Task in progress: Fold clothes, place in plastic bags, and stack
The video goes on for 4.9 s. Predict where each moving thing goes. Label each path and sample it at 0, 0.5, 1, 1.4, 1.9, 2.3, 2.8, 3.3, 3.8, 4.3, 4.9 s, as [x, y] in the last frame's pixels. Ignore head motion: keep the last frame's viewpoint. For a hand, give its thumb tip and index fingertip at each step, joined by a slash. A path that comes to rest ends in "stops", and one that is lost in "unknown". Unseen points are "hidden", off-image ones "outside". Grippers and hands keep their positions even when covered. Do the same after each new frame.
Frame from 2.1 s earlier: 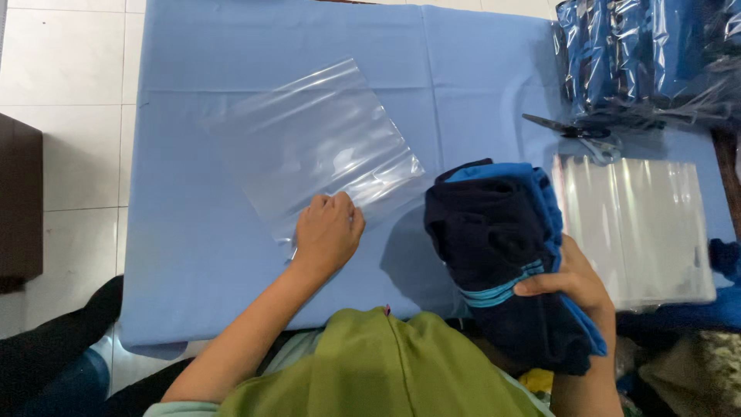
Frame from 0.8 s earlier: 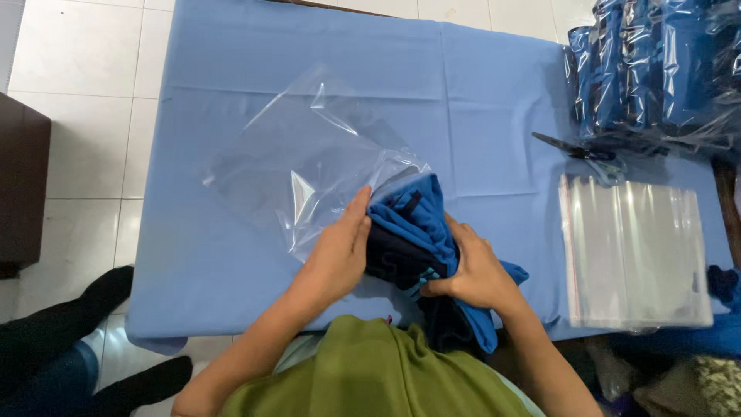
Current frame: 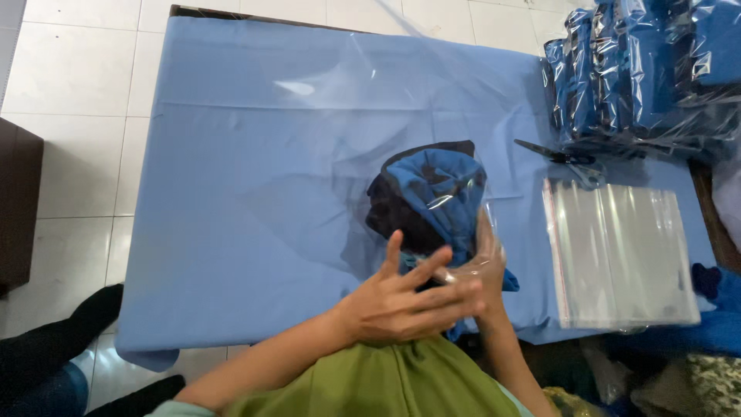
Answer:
folded blue and navy clothes set: [431, 226] [444, 242] [443, 243] [449, 244] [460, 256] [448, 244] [426, 244] stops
clear plastic bag: [399, 151] [437, 160] [432, 178] [465, 180] [471, 193] [453, 202] [421, 204] [420, 208] [421, 205] [425, 206] [419, 209]
left hand: [451, 322]/[469, 296] [404, 239]/[384, 196] [400, 242]/[399, 201] [436, 263]/[390, 201] [438, 289]/[408, 218] [408, 251]/[386, 225] [395, 228]/[390, 223] [417, 248]/[377, 219] [423, 256]/[378, 222] [426, 258]/[372, 224] [384, 249]/[354, 226]
right hand: [427, 266]/[477, 212] [430, 294]/[465, 245] [433, 292]/[467, 251] [431, 284]/[472, 250] [449, 300]/[479, 259] [432, 267]/[483, 224] [464, 240]/[476, 214] [458, 254]/[474, 228] [439, 243]/[454, 197] [448, 232]/[449, 185] [414, 241]/[413, 205]

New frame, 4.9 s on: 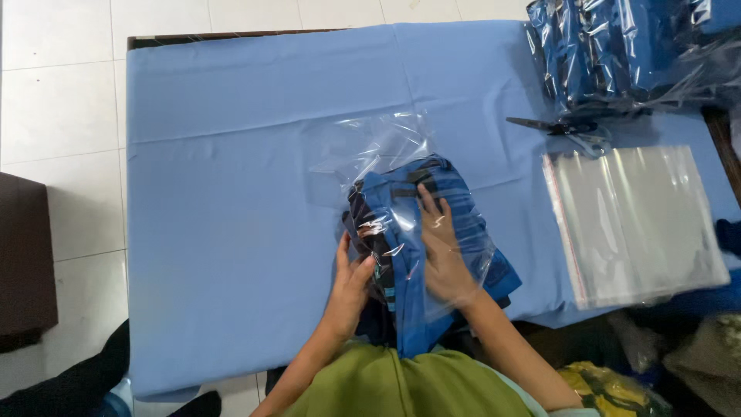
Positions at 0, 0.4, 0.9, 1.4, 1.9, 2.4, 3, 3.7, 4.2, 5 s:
folded blue and navy clothes set: [423, 249] [413, 249] [410, 244] [416, 248] [422, 243] [412, 250] [418, 249] [422, 250] [430, 260] [443, 282]
clear plastic bag: [408, 214] [395, 213] [388, 207] [398, 214] [404, 208] [392, 214] [399, 215] [407, 216] [419, 225] [439, 244]
left hand: [376, 263]/[346, 238] [399, 258]/[336, 221] [397, 262]/[336, 224] [394, 274]/[338, 234] [401, 270]/[344, 231] [393, 271]/[338, 246] [401, 272]/[343, 237] [402, 272]/[349, 231] [403, 289]/[355, 238] [408, 300]/[375, 258]
right hand: [406, 250]/[401, 210] [374, 270]/[368, 209] [372, 253]/[354, 202] [383, 247]/[376, 194] [389, 231]/[413, 175] [358, 273]/[342, 223] [386, 221]/[429, 175] [391, 229]/[431, 182] [401, 271]/[438, 219] [406, 331]/[431, 258]

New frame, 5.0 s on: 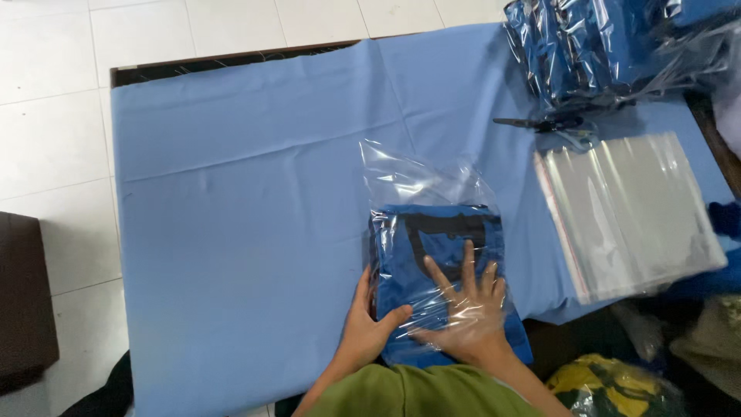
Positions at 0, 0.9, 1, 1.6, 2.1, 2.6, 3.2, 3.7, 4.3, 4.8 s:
folded blue and navy clothes set: [442, 287] [431, 293] [434, 287] [416, 237] [414, 233] [409, 223] [406, 202] [395, 173] [390, 191] [387, 169]
clear plastic bag: [435, 249] [425, 260] [426, 256] [406, 198] [406, 200] [403, 198] [400, 185] [392, 167] [390, 191] [388, 176]
left hand: [408, 310]/[372, 268] [400, 328]/[363, 276] [407, 328]/[369, 269] [375, 319]/[352, 265] [364, 315]/[349, 277] [345, 282]/[349, 282] [354, 265]/[350, 261] [343, 241]/[344, 252] [376, 295]/[334, 243] [374, 242]/[347, 214]
right hand: [410, 340]/[428, 264] [477, 359]/[496, 303] [472, 355]/[510, 293] [474, 296]/[492, 239] [470, 323]/[489, 242] [466, 281]/[484, 256] [464, 262]/[481, 230] [459, 223]/[478, 223] [467, 256]/[472, 217] [458, 208]/[466, 205]

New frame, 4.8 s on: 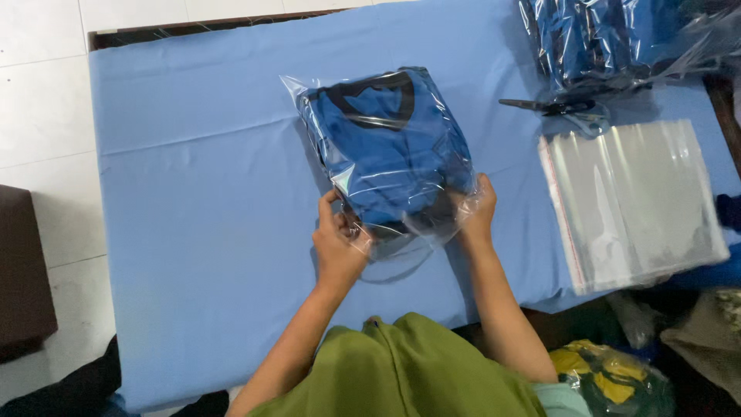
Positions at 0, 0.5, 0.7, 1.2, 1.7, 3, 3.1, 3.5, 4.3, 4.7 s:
folded blue and navy clothes set: [387, 153] [389, 157] [383, 153] [389, 155] [390, 149] [375, 160] [377, 159] [375, 165] [370, 171] [358, 173]
clear plastic bag: [387, 160] [389, 165] [382, 160] [388, 160] [390, 154] [375, 165] [377, 164] [376, 171] [370, 175] [358, 176]
left hand: [369, 230]/[342, 200] [347, 267]/[334, 218] [389, 257]/[414, 232] [482, 222]/[485, 202] [477, 225]/[482, 209] [483, 230]/[485, 216] [483, 236]/[486, 221] [487, 256]/[490, 246] [487, 255]/[501, 248] [471, 250]/[476, 267]
right hand: [459, 195]/[467, 192] [468, 213]/[472, 189] [467, 204]/[473, 188] [460, 230]/[462, 218] [435, 228]/[444, 198] [393, 241]/[445, 157] [395, 239]/[437, 168] [385, 267]/[364, 249] [353, 231]/[333, 197] [327, 203]/[295, 169]

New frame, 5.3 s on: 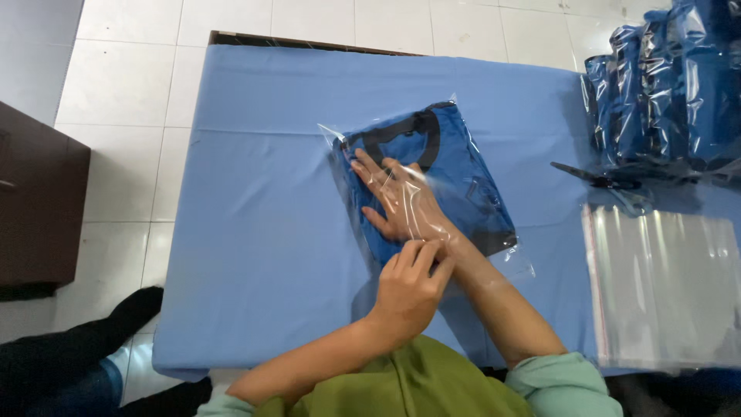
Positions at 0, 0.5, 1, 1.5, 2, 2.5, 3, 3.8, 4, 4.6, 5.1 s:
folded blue and navy clothes set: [423, 191] [415, 184] [414, 176] [434, 184] [449, 191] [455, 190] [469, 201] [481, 208] [485, 215] stops
clear plastic bag: [423, 195] [420, 188] [420, 185] [429, 197] [442, 206] [448, 209] [455, 222] [460, 225] [461, 229] stops
left hand: [446, 260]/[446, 266] [458, 227]/[452, 237] [452, 234]/[448, 245] [484, 247]/[479, 240] [409, 181]/[392, 147] [411, 182]/[394, 147] [418, 197]/[401, 162] [427, 201]/[414, 164] [425, 201]/[414, 163] [421, 204]/[407, 167] [439, 248]/[418, 240]
right hand: [365, 215]/[354, 168] [356, 186]/[349, 150] [346, 194]/[336, 155] [377, 194]/[391, 145] [413, 183]/[458, 137] [418, 180]/[484, 153] [429, 210]/[478, 170] [449, 223]/[485, 186] [446, 266]/[478, 226] [461, 285]/[503, 242] [468, 302]/[457, 267]

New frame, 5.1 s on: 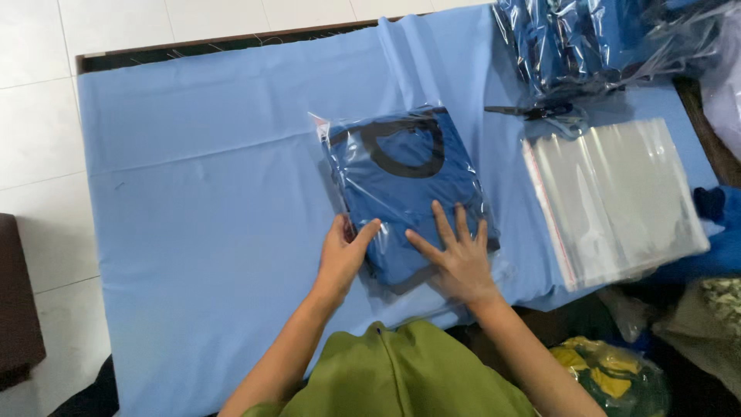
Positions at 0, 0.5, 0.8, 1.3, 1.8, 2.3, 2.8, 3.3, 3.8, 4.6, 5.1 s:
folded blue and navy clothes set: [410, 192] [352, 171] [350, 172] [342, 164] stops
clear plastic bag: [410, 203] [359, 175] [358, 179] [352, 171] [351, 173] [353, 179] [350, 174] stops
left hand: [382, 230]/[363, 225] [445, 262]/[442, 205] [405, 295]/[413, 269] [405, 300]/[393, 263] [365, 300]/[370, 282] [352, 308]/[346, 300] [403, 229]/[428, 201] stops
right hand: [432, 269]/[409, 241] [411, 229]/[405, 232] [409, 228]/[410, 246] [382, 206]/[383, 218] [470, 219]/[452, 211] [431, 247]/[433, 243] [416, 268]/[408, 268] [410, 271]/[410, 271] [409, 269]/[406, 269] stops

